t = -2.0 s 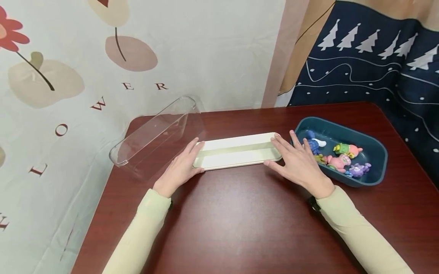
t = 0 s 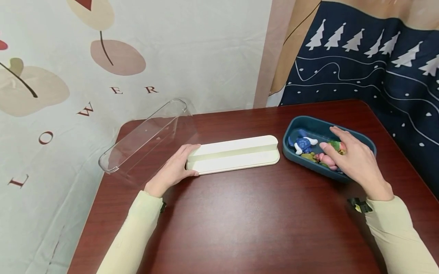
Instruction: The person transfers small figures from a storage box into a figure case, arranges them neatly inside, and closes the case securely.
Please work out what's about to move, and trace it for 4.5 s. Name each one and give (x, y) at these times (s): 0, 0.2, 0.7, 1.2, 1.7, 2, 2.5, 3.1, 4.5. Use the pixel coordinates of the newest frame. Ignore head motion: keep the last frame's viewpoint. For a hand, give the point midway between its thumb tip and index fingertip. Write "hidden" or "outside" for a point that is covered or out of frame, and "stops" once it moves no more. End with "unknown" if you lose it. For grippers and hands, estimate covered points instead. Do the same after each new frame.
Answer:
blue Stitch figure: (303, 144) (303, 144) (303, 144) (303, 144) (303, 144) (302, 144) (303, 143) (313, 142) (286, 143)
right hand: (321, 136) (322, 139) (321, 145) (306, 141) (298, 140) (294, 140) (293, 141) (303, 140) (284, 136)

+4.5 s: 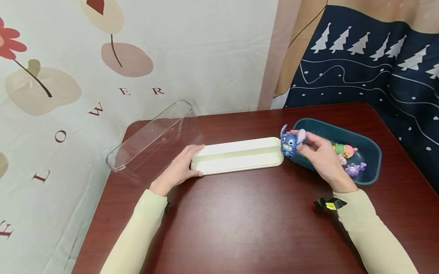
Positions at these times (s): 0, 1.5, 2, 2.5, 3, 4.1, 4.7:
blue Stitch figure: (290, 143) (259, 157) (242, 156) (213, 162) (208, 163) stops
right hand: (288, 138) (259, 157) (243, 157) (215, 162) (209, 163) (209, 157) (214, 158)

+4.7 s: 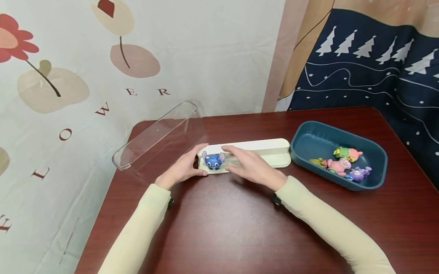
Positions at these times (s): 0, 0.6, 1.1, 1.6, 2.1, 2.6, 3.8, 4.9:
olive-green and pink figure: (318, 162) (318, 162) (318, 162) (318, 162) (318, 162) (318, 162) (316, 160) (299, 151)
right hand: (218, 158) (251, 153) (278, 148) (314, 148) (311, 156) (308, 158) (309, 161) (293, 147)

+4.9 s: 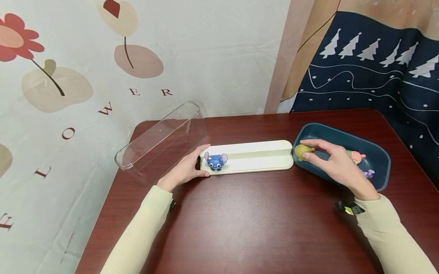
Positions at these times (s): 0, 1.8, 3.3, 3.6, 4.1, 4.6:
olive-green and pink figure: (303, 152) (267, 160) (265, 160) (258, 159) stops
right hand: (297, 149) (262, 158) (256, 159) (251, 160) (247, 163) (247, 161)

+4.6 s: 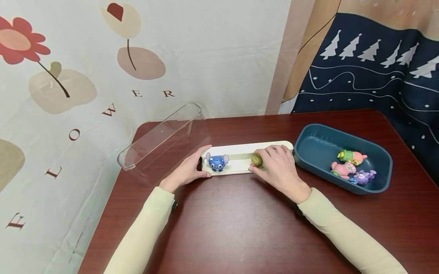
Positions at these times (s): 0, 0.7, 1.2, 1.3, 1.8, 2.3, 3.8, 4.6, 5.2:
olive-green and pink figure: (257, 161) (248, 162) (239, 162) stops
right hand: (248, 161) (241, 162) (232, 163) (232, 163) (232, 162) (233, 163) (232, 161) (282, 148) (335, 144)

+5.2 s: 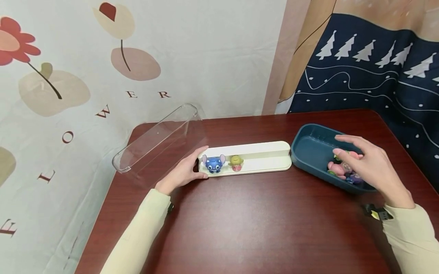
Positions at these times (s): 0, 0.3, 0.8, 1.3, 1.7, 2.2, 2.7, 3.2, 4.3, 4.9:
pink figure with round green-white base: (338, 169) (338, 169) (338, 169) (338, 169) (338, 168) (336, 169) (336, 169) (335, 163) (300, 157) (277, 161)
right hand: (331, 144) (334, 155) (336, 162) (333, 167) (331, 168) (327, 171) (329, 171) (330, 165) (296, 157) (272, 161)

